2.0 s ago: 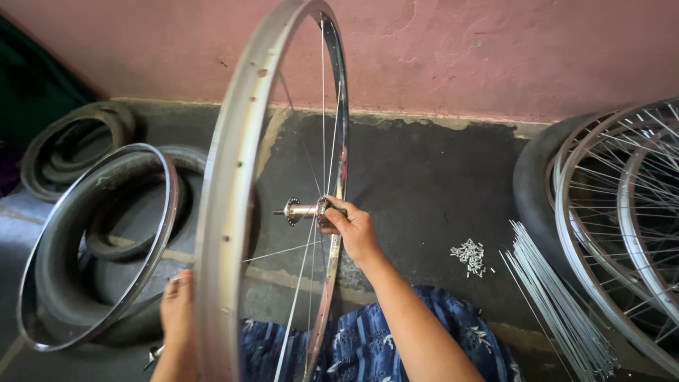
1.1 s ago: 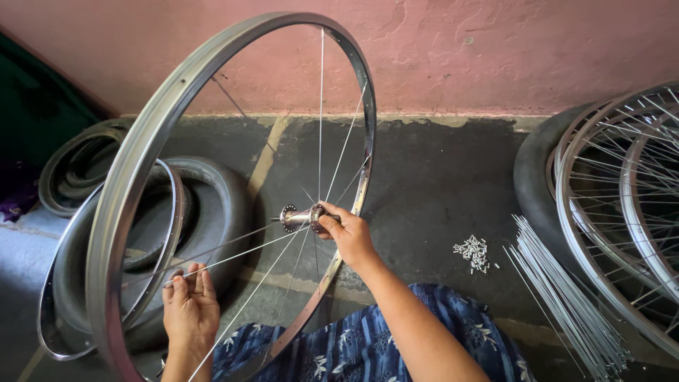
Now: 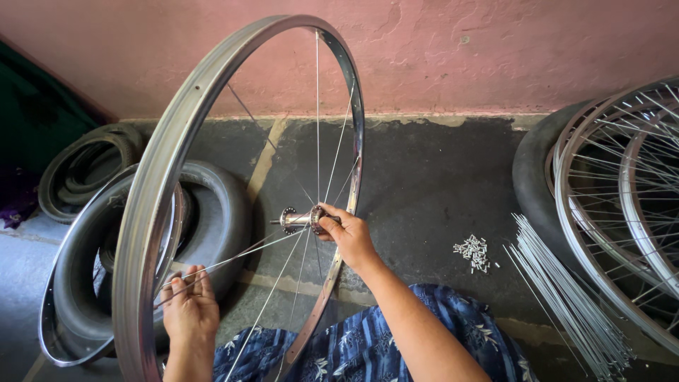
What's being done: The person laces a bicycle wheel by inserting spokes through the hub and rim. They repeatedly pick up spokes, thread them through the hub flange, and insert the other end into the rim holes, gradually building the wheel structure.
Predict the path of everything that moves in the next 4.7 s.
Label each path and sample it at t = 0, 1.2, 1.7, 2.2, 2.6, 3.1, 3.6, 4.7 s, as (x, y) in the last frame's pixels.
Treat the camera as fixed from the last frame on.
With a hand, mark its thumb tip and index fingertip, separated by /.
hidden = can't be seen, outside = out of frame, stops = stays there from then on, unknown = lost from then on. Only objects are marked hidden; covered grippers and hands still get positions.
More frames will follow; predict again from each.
partly laced silver bicycle wheel with hub: (246, 212) (241, 211) (240, 211) (243, 212) (264, 214) (307, 207) (242, 221) (243, 218)
thin steel spoke: (242, 255) (247, 257) (246, 256) (282, 245) (338, 223) (366, 219) (354, 224) (380, 207)
left hand: (172, 278)/(174, 274) (187, 275)/(189, 271) (191, 272)/(192, 270) (233, 260)/(238, 256) (285, 239)/(277, 235) (307, 223)/(310, 213) (300, 227)/(304, 209) (308, 228)/(313, 212)
right hand: (323, 219)/(319, 205) (322, 220)/(318, 206) (321, 220)/(318, 205) (322, 221)/(318, 206) (326, 219)/(321, 205) (329, 214)/(323, 203) (331, 237)/(334, 208) (381, 200)/(385, 207)

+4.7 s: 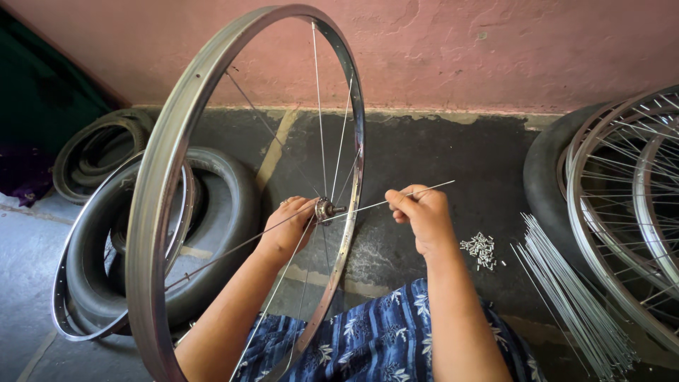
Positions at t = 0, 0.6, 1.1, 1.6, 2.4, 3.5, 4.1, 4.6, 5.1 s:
partly laced silver bicycle wheel with hub: (253, 207) (253, 207) (250, 209) (283, 204) (290, 211) (297, 216) (292, 227) (269, 222) (253, 211)
thin steel spoke: (388, 202) (396, 205) (364, 258) (290, 263) (278, 251) hidden hidden (246, 242) (234, 250)
left hand: (316, 219)/(321, 203) (317, 218)/(323, 204) (315, 220)/(322, 205) (322, 216)/(330, 199) (316, 223)/(328, 214) (290, 188)/(292, 186) (273, 250)/(300, 215) (214, 290)/(215, 263) (165, 303)/(161, 278)
right hand: (390, 194)/(393, 201) (398, 201)/(402, 202) (369, 261)/(366, 252) (273, 312)/(244, 322) (243, 288)/(247, 284) (282, 207)/(277, 201) (294, 211)/(294, 199) (362, 220)/(361, 209) (332, 265)/(323, 240)

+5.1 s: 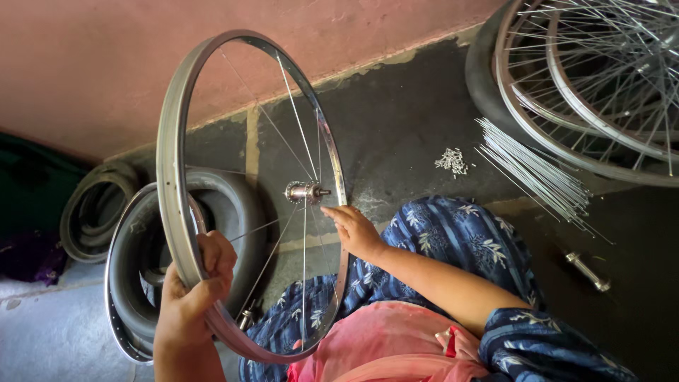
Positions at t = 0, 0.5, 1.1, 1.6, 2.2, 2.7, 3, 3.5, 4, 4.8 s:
partly laced silver bicycle wheel with hub: (257, 196) (261, 196) (264, 199) (267, 198) (268, 201) (270, 197) (271, 195) (276, 195) (281, 198) (302, 191)
left hand: (220, 285)/(209, 270) (236, 290)/(223, 275) (243, 292)/(230, 279) (247, 291)/(235, 278) (253, 297)/(238, 281) (261, 301)/(241, 286) (261, 302)/(243, 286) (265, 294)/(254, 281) (277, 263)/(268, 253) (339, 215)/(329, 199)
right hand: (338, 224)/(323, 206) (337, 218)/(319, 201) (334, 218)/(317, 198) (335, 218)/(319, 189) (459, 151)/(455, 150) (473, 171)/(483, 159) (480, 162)/(478, 157) (483, 166)/(481, 160) (475, 155)/(482, 151) (394, 301)/(392, 295)

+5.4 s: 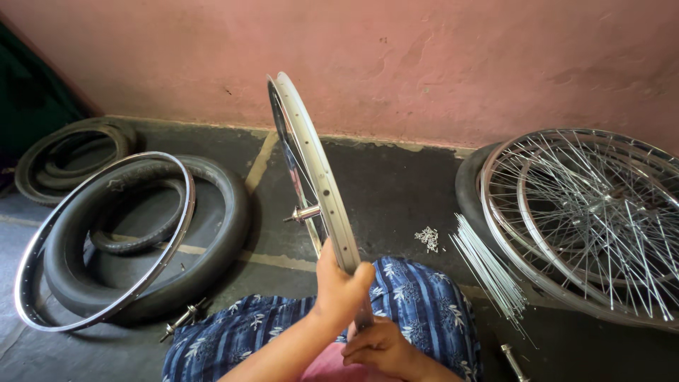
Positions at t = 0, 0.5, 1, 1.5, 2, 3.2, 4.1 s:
left hand: (364, 264)/(355, 248) (356, 271)/(356, 258) (352, 247)/(361, 248) (348, 253)/(358, 261) (343, 255)/(352, 254) (349, 248)/(356, 243) (352, 250)/(358, 247)
right hand: (348, 361)/(348, 355) (345, 364)/(345, 354) (349, 360)/(348, 354) (349, 366)/(348, 358) (357, 374)/(358, 366) (359, 250)/(358, 240) (363, 250)/(368, 243)

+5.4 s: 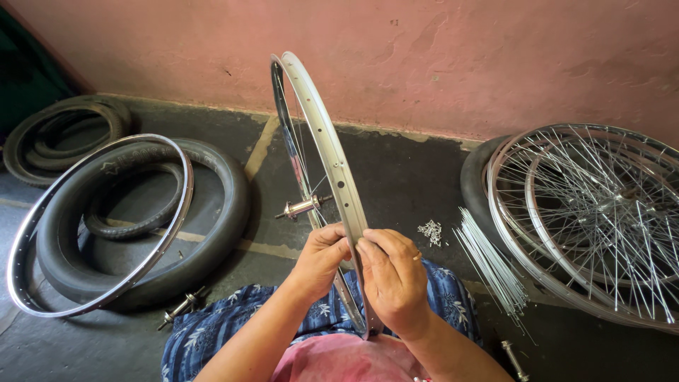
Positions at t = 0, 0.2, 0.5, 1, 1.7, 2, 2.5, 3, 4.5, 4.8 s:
right hand: (364, 245)/(362, 238) (364, 253)/(361, 240) (367, 263)/(361, 243) (365, 265)/(360, 246) (373, 279)/(400, 255) (376, 296)/(396, 267) (378, 302)/(384, 277) stops

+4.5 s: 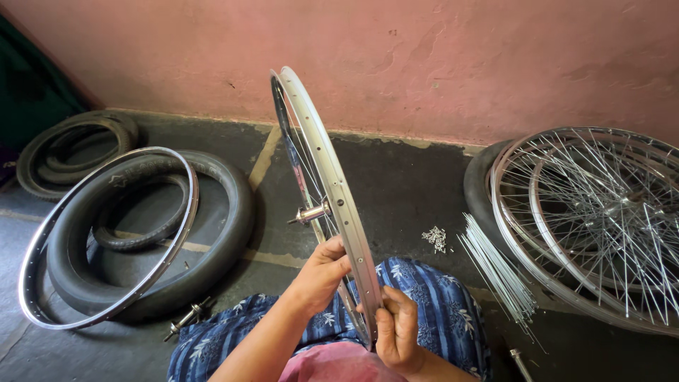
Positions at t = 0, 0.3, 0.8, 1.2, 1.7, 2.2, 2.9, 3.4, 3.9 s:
partly laced silver bicycle wheel with hub: (326, 208) (327, 208) (328, 205) (320, 197) (325, 194) (326, 194) (326, 195) (275, 186) (291, 185)
left hand: (354, 257)/(363, 255) (354, 253)/(366, 256) (348, 241)/(354, 220) (351, 138)/(326, 89) (331, 135)/(349, 97) (334, 137)/(348, 96) (327, 134)/(350, 92) (258, 128)/(247, 71) (291, 93)/(280, 62)
right hand: (383, 312)/(388, 287) (383, 311)/(388, 287) (371, 325)/(392, 282) (345, 324)/(367, 273) (369, 307)/(375, 291) (367, 315)/(371, 293) (375, 309)/(385, 284) (354, 315)/(349, 303) (425, 290)/(428, 273)

